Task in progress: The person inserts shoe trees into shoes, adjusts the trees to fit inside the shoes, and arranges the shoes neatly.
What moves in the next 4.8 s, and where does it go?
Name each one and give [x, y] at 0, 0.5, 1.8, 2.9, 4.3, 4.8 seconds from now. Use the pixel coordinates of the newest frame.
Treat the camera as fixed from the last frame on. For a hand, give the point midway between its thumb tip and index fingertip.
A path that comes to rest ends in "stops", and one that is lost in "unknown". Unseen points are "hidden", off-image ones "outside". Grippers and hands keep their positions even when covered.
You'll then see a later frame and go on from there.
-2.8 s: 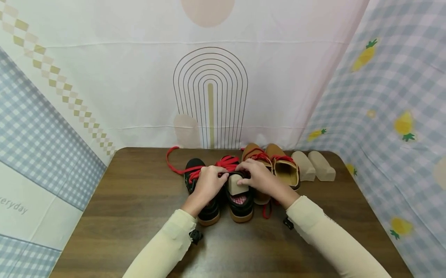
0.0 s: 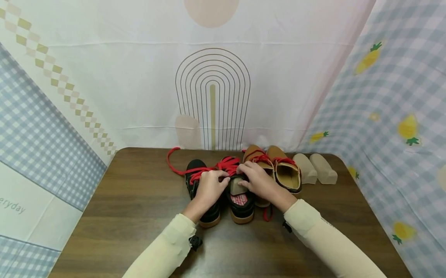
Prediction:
black shoe with red laces: [238, 192] [237, 192] [238, 192] [238, 192] [229, 192] [229, 191]
left hand: [232, 176] [232, 176] [231, 176] [211, 180] [203, 195] [206, 195]
right hand: [239, 179] [237, 181] [236, 181] [249, 188] [238, 200] [239, 198]

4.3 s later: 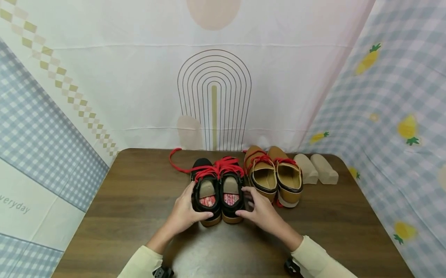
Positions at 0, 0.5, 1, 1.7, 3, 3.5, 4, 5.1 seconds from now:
black shoe with red laces: [206, 192] [207, 192] [203, 189] [186, 178] [183, 173] stops
black shoe with red laces: [231, 192] [231, 191] [226, 188] [209, 178] [206, 171] stops
beige foam shoe tree: [231, 185] [231, 185] [226, 183] [208, 172] [205, 166] stops
left hand: [205, 195] [208, 195] [202, 192] [183, 180] [180, 171] [190, 168] [210, 173] [228, 180]
right hand: [240, 200] [240, 198] [235, 195] [216, 184] [219, 181] [240, 182] [268, 181] [277, 179]

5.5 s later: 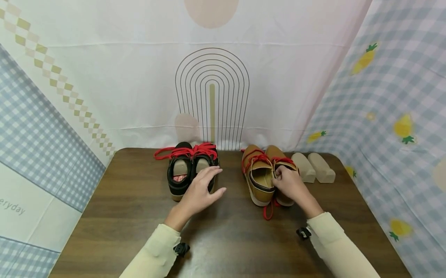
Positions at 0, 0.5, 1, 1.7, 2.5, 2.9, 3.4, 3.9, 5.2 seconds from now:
tan shoe with red laces: [259, 175] [251, 181] [241, 183] stops
tan shoe with red laces: [282, 175] [276, 181] [265, 184] [264, 185] [271, 186] stops
left hand: [225, 179] [222, 175] [225, 175] [231, 180] [236, 179] [237, 174] [234, 172] stops
right hand: [276, 177] [268, 183] [257, 187] [257, 193] [268, 195] [286, 187] [305, 175] [310, 170] [306, 171]

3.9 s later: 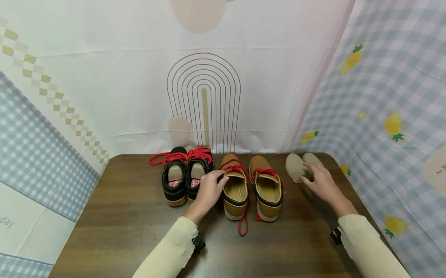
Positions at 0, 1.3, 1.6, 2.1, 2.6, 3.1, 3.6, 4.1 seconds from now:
beige foam shoe tree: [296, 168] [296, 168] [297, 168] [297, 168] [295, 168] [295, 168] [292, 169] [286, 170]

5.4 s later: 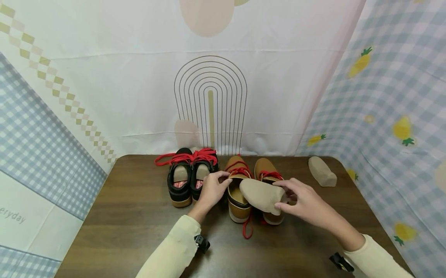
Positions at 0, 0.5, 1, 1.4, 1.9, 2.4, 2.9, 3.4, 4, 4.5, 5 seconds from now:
beige foam shoe tree: [263, 195] [255, 196] [249, 195] [244, 192] [242, 191] stops
right hand: [275, 194] [265, 195] [256, 192] [252, 188] [247, 186] [243, 185] [244, 185] [247, 183] [242, 180] stops

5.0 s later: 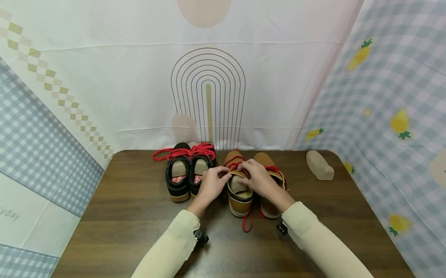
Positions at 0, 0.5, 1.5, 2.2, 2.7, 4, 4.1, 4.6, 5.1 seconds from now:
left hand: [232, 172] [233, 172] [233, 172] [233, 172] [233, 172] [243, 169] [247, 169] [261, 168] [268, 173]
right hand: [239, 176] [239, 177] [240, 176] [240, 175] [240, 176] [270, 175] [274, 175] [294, 178] [305, 177]

